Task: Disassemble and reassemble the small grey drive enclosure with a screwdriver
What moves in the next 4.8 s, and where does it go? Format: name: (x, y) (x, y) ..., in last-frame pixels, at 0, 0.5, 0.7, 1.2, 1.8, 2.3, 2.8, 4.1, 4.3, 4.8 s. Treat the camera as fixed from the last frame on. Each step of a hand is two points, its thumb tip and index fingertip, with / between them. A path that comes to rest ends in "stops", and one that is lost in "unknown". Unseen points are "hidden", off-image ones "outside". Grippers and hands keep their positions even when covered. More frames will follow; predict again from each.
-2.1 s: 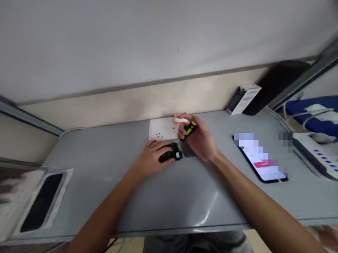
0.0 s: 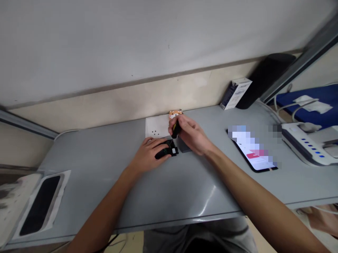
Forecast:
black and yellow screwdriver: (175, 131) (177, 131) (181, 133) (178, 131) (186, 118) (185, 119) (176, 127) stops
left hand: (169, 154)/(170, 148) (170, 155)/(170, 150) (170, 155)/(170, 151) (170, 156)/(171, 150) (167, 154)/(168, 150) (151, 138)/(154, 138) (154, 138)/(155, 138) (153, 139)/(157, 138) (153, 139)/(157, 138) (155, 141)/(158, 140)
right hand: (179, 116)/(173, 125) (181, 115)/(178, 124) (179, 119)/(186, 125) (176, 120)/(181, 125) (192, 107)/(189, 116) (192, 106)/(188, 117) (184, 112)/(181, 124) stops

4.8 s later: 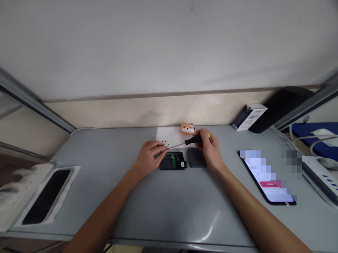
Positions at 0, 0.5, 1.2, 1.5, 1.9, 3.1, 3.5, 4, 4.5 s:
black and yellow screwdriver: (191, 141) (186, 146) (182, 147) (170, 140) (167, 138) (171, 140) (169, 139) (171, 138) (172, 137)
left hand: (166, 150)/(169, 150) (156, 152)/(163, 154) (160, 154)/(166, 156) stops
right hand: (200, 126)/(193, 137) (191, 133)/(189, 142) (183, 136)/(185, 143) (165, 129)/(171, 135) (162, 129)/(169, 134) (174, 125)/(170, 131) (173, 120)/(165, 130) (173, 121)/(164, 126) (167, 124)/(169, 130)

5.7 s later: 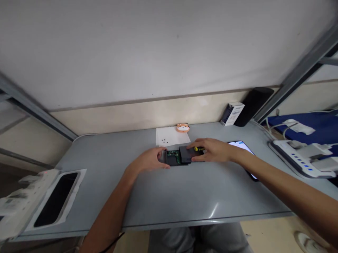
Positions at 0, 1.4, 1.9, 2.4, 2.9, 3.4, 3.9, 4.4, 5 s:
black and yellow screwdriver: (198, 149) (186, 138) (189, 136) (194, 140) (193, 141) (193, 140) (184, 138) (184, 137) (201, 135)
enclosure base with green circuit board: (174, 157) hidden (180, 153) (181, 153) (181, 153) (181, 152) (181, 152) (180, 152) (175, 151)
grey vented enclosure cover: (190, 154) (182, 155) (179, 149) (181, 148) (181, 148) (181, 146) (181, 147) (180, 147) (176, 146)
left hand: (170, 168)/(167, 155) (173, 163)/(173, 156) (171, 150)/(169, 158) (174, 157)/(169, 147) (174, 153)/(172, 151) (173, 152)/(171, 153) (173, 152)/(171, 153) (168, 151)/(170, 151) (166, 149)/(170, 149)
right hand: (192, 159)/(186, 150) (188, 128)/(187, 138) (194, 127)/(190, 136) (198, 127)/(196, 137) (196, 129)/(196, 138) (197, 128)/(196, 138) (187, 131)/(183, 138) (190, 130)/(184, 137) (207, 126)/(208, 131)

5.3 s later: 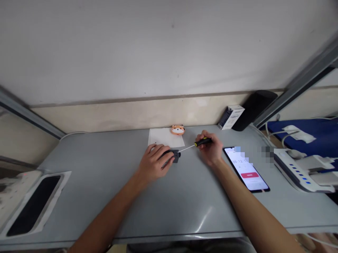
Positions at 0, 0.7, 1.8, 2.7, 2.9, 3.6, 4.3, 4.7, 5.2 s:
black and yellow screwdriver: (198, 143) (196, 144) (198, 145) (198, 144) (197, 145) (198, 145) (185, 139) (174, 143) (175, 142)
left hand: (172, 156)/(174, 157) (173, 155)/(176, 153) (173, 155)/(176, 156) (174, 154)/(175, 155) (174, 155)/(176, 155) (174, 155)/(176, 155) (171, 155)/(176, 158) (172, 160)/(181, 160) (161, 160)/(161, 158)
right hand: (203, 133)/(205, 139) (201, 134)/(203, 139) (200, 135)/(202, 139) (202, 134)/(204, 138) (202, 135)/(204, 139) (202, 135)/(203, 139) (190, 133)/(188, 138) (174, 146)/(172, 144) (177, 142)/(175, 142)

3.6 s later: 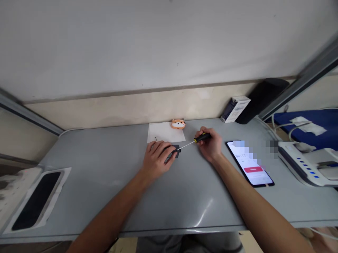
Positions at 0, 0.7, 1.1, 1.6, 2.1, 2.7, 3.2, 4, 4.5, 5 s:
black and yellow screwdriver: (198, 139) (185, 133) (173, 138) (175, 136) (188, 131) (194, 132) (194, 137) (187, 140) stops
enclosure base with green circuit board: hidden hidden hidden (169, 156) (173, 154) (172, 152) (177, 151) hidden hidden hidden
left hand: (174, 150)/(175, 150) (170, 150)/(175, 152) (172, 155)/(181, 154) (160, 155)/(160, 153) (162, 146)/(161, 151) (169, 167)/(165, 149) (168, 156)/(169, 150) (159, 144)/(163, 146) (159, 149)/(164, 150) (159, 150)/(165, 150)
right hand: (203, 129)/(204, 132) (190, 126)/(188, 132) (173, 141)/(171, 138) (177, 136)/(175, 136) (195, 123)/(190, 129) (201, 120)/(198, 129) (198, 124)/(198, 132) (191, 128)/(190, 135) stops

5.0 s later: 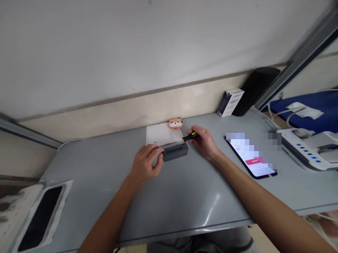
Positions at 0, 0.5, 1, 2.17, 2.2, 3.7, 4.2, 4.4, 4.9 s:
black and yellow screwdriver: (187, 138) (176, 137) (174, 138) (192, 137) (192, 137) (191, 137) (191, 137) (191, 137) (193, 136)
grey vented enclosure cover: (175, 152) (175, 150) (176, 152) (168, 152) stops
left hand: (159, 153)/(164, 152) (163, 159)/(168, 156) (167, 161)/(177, 158) (164, 153)/(169, 145) stops
right hand: (190, 125)/(190, 133) (178, 134)/(176, 135) (177, 136)/(175, 137) (200, 132)/(198, 133) (200, 132)/(197, 133) (197, 132)/(197, 133) (198, 132)/(198, 133) (199, 132)/(198, 132) (201, 130)/(201, 131)

